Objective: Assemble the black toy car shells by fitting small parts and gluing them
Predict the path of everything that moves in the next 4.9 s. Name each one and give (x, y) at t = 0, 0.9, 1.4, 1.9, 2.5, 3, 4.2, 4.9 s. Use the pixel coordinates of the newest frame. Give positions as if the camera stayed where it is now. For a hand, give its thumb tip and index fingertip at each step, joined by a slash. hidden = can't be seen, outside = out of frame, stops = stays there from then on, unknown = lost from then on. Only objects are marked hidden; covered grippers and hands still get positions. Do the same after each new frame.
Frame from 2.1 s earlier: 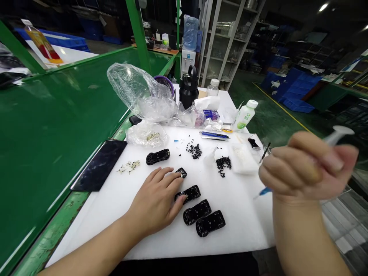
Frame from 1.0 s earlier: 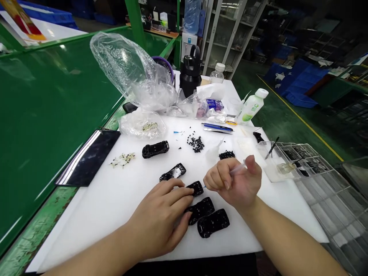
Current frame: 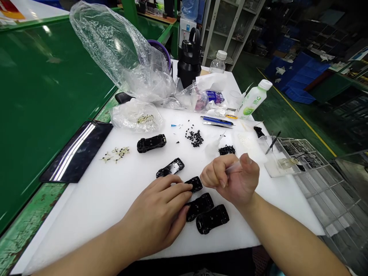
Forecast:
glue syringe with blue tip: (228, 169) (229, 170) (230, 170) (253, 161) (250, 195) stops
left hand: (185, 206)/(195, 198) (185, 206)/(195, 198) (185, 206)/(195, 197) (187, 211)/(197, 199) (188, 230)/(202, 217) (188, 227)/(200, 216) (189, 224)/(202, 213) (191, 222)/(202, 213)
right hand: (248, 149)/(230, 186) (246, 152)/(230, 189) (245, 151)/(230, 188) (312, 139)/(267, 162) (292, 176)/(254, 214) (278, 177)/(248, 215) (273, 178)/(248, 215) (277, 183)/(249, 217)

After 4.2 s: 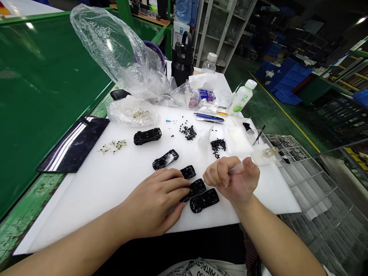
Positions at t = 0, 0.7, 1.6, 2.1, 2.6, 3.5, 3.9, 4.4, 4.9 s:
glue syringe with blue tip: (230, 171) (231, 171) (238, 171) (236, 174) (236, 176) (237, 176) (236, 177) (236, 178) (228, 175)
right hand: (249, 154)/(231, 187) (251, 157)/(231, 189) (276, 148)/(248, 178) (267, 156)/(240, 189) (259, 160)/(237, 192) (260, 160)/(238, 193) (260, 162)/(237, 194) (258, 162)/(237, 194) (216, 155)/(210, 166)

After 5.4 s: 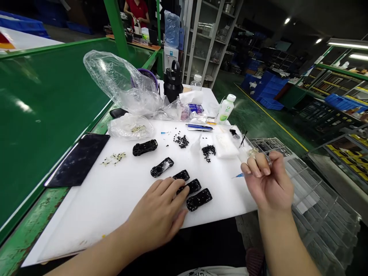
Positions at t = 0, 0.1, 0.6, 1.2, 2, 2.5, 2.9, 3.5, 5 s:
glue syringe with blue tip: (258, 168) (251, 168) (234, 171) (233, 174) (234, 175) (233, 177) (233, 176) (233, 177) (251, 155)
left hand: (186, 210)/(192, 194) (193, 224)/(201, 204) (196, 226)/(206, 210) (196, 224)/(205, 209) (196, 223)/(206, 208) (196, 224)/(205, 209) (196, 224)/(205, 208) (196, 224)/(205, 208) (198, 191)/(197, 188)
right hand: (274, 160)/(270, 159) (275, 156)/(263, 156) (255, 156)/(234, 183) (254, 161)/(233, 189) (250, 163)/(233, 192) (250, 167)/(234, 194) (250, 165)/(234, 193) (250, 166)/(234, 193) (267, 143)/(263, 150)

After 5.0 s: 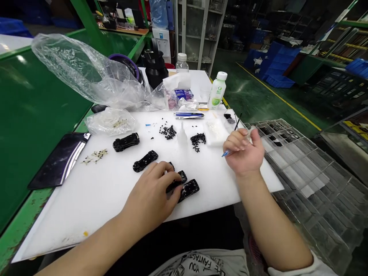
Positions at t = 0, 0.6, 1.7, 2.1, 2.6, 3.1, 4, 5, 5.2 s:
glue syringe with blue tip: (240, 142) (245, 146) stops
black toy car shell: (176, 180) hidden (174, 181) (174, 181) (175, 181) (174, 182) (173, 182) (169, 181) (169, 181)
left hand: (179, 185)/(180, 182) (186, 179)/(185, 185) (177, 183)/(181, 184) (180, 182)/(183, 187) (182, 180)/(181, 186) (177, 180)/(179, 181) (180, 181)/(181, 188) (165, 166)/(164, 168) (148, 164)/(141, 177)
right hand: (257, 126)/(253, 135) (260, 134)/(251, 145) (257, 136)/(249, 145) stops

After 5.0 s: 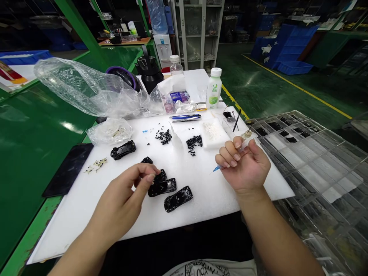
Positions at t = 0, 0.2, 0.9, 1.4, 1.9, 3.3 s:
glue syringe with blue tip: (235, 153) (234, 153) (223, 160) (211, 174) (201, 179) (200, 182)
left hand: (152, 176)/(152, 178) (129, 176)/(124, 190) (159, 201)/(168, 193) (185, 213)/(189, 204) stops
right hand: (250, 140)/(242, 150) (249, 140)/(241, 151) (240, 148)/(230, 158) (242, 154)/(213, 190) (225, 162)/(205, 197) (219, 169)/(204, 202)

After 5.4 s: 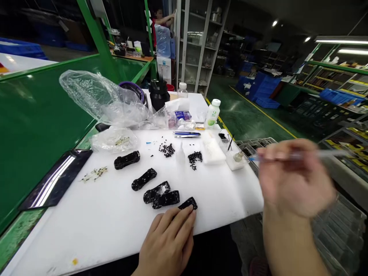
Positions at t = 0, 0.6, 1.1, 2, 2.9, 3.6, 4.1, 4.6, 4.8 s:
glue syringe with blue tip: (299, 156) hidden hidden (214, 142) stops
black toy car shell: (144, 179) (144, 179) (144, 179) (144, 179) (143, 181) (142, 209) (145, 212) (148, 215) (150, 217)
black toy car shell: (156, 192) (156, 192) (156, 192) (156, 192) (156, 192) (155, 201) (152, 199) stops
black toy car shell: (166, 199) (166, 199) (166, 199) (167, 207) (168, 200) (166, 193) (160, 191) (154, 188) (155, 188)
black toy car shell: (186, 207) (185, 208) (182, 210) (175, 220) (169, 215) (175, 185) (168, 182) (156, 177) (157, 176)
left hand: (191, 227)/(198, 214) (189, 228)/(196, 218) (182, 226)/(191, 222) (164, 231)/(169, 214) (143, 210)/(147, 188) (153, 236)/(155, 213) unknown
right hand: (326, 159)/(302, 154) (210, 139)/(207, 143) (199, 154)/(194, 153) (191, 162)/(188, 164) (150, 261)/(163, 220) (179, 203)/(175, 195) (169, 199)/(173, 189) (163, 187)/(159, 179) (162, 188)/(159, 179)

